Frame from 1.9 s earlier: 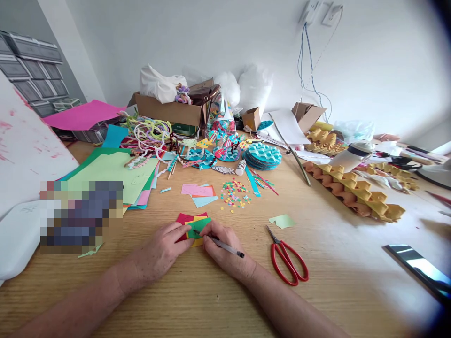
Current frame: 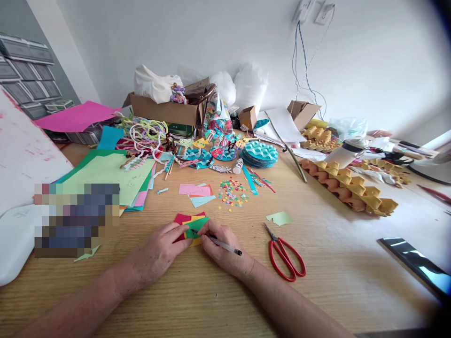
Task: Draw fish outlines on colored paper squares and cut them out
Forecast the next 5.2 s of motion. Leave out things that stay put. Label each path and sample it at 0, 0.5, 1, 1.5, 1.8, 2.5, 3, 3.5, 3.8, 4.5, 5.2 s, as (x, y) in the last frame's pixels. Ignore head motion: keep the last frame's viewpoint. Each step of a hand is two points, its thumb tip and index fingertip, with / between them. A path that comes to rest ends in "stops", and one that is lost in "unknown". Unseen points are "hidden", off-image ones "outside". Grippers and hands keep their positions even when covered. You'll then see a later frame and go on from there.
clear pen with black ends: (218, 242) (218, 241) (218, 242) (218, 242) (218, 242) (229, 230) (227, 226) (220, 233) (223, 232) (224, 233) (244, 217)
small pink paper rectangle: (194, 190) (194, 190) (194, 190) (194, 190) (194, 190) (194, 190) (194, 190) (194, 190) (194, 190) (198, 189) (202, 207)
stack of green, yellow and red paper squares: (194, 226) (194, 226) (194, 226) (193, 226) (193, 226) (195, 228) (196, 229) (194, 230) (192, 236) stops
left hand: (180, 242)/(194, 242) (180, 242)/(194, 242) (180, 242)/(193, 242) (180, 242)/(194, 242) (180, 241)/(193, 242) (173, 238)/(192, 236) (179, 247)/(190, 220) (177, 246)/(191, 223) (178, 226)/(188, 211) (191, 189)/(191, 185) (193, 209)/(194, 204)
right hand: (204, 238)/(199, 239) (204, 239)/(199, 239) (204, 238)/(199, 239) (204, 239)/(199, 239) (205, 238)/(199, 238) (213, 220)/(209, 221) (216, 223)/(213, 210) (209, 232)/(205, 219) (210, 227)/(205, 219) (213, 225)/(206, 220) (227, 211)/(231, 197)

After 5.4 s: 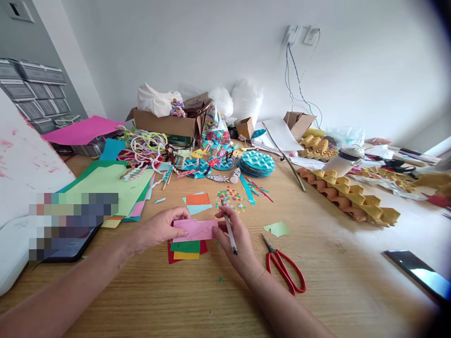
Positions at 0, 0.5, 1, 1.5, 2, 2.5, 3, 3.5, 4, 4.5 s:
clear pen with black ends: (229, 228) (223, 234) (222, 233) (207, 254) (206, 253) (205, 254) (207, 258) (209, 261) (212, 257) (206, 252)
left hand: (189, 233)/(188, 227) (169, 236)/(177, 241) (168, 247)/(186, 253) (174, 251)/(186, 252) (172, 251)/(186, 251) (172, 251)/(185, 252) (172, 253)/(185, 252) stops
right hand: (216, 228)/(218, 210) (217, 234)/(211, 217) (217, 231)/(211, 216) (198, 248)/(191, 246) (196, 248)/(191, 248) (195, 247)/(190, 246) (198, 252)/(192, 253) (199, 256)/(193, 257) (200, 250)/(194, 251) (197, 248)/(191, 247)

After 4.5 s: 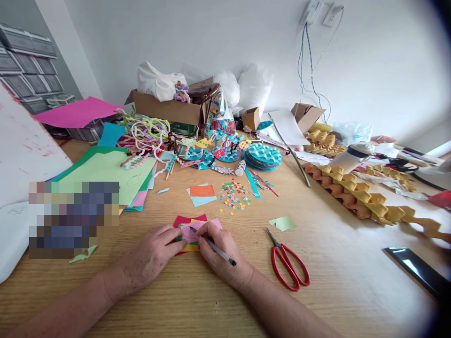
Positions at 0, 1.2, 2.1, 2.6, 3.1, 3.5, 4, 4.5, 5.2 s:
right hand: (203, 240)/(197, 240) (206, 243)/(201, 244) (206, 246)/(200, 247) (206, 247)/(201, 248) (203, 245)/(198, 244) stops

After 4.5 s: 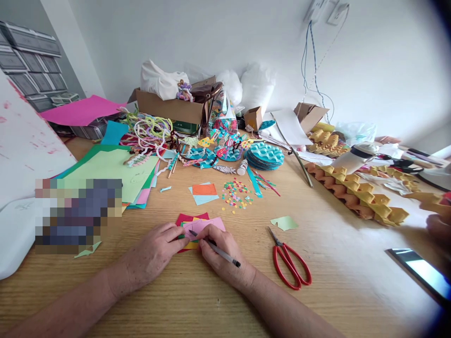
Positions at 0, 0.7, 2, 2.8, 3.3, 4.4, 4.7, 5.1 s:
clear pen with black ends: (215, 248) (214, 247) (215, 247) (215, 247) (214, 247) (224, 231) (216, 235) (212, 238)
right hand: (203, 243)/(197, 242) (204, 243)/(197, 243) (204, 243)/(197, 243) (203, 243)/(196, 243) (203, 243)/(197, 243) (205, 230)/(202, 227) (199, 234)/(196, 232) (196, 236)/(193, 236)

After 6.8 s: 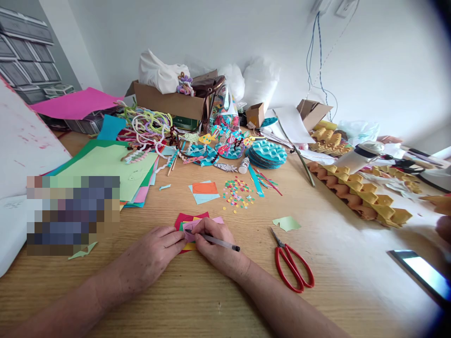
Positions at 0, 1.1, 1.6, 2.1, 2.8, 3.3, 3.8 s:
clear pen with black ends: (213, 240) (215, 240) (214, 239) (228, 228) (229, 224) (228, 226) (226, 228)
small pink paper rectangle: (192, 231) (193, 231) (192, 231) (200, 230) (203, 229) (203, 229) (199, 230)
left hand: (176, 247)/(192, 242) (176, 248)/(191, 243) (175, 247)/(191, 242) (174, 244)/(191, 243) (176, 243)/(188, 223) (186, 229)/(194, 219) (184, 223)/(194, 219)
right hand: (196, 236)/(193, 237) (198, 236)/(196, 238) (198, 236)/(196, 238) (211, 217)/(205, 219) (219, 231)/(213, 213) (223, 232)/(212, 219) (219, 228)/(210, 217)

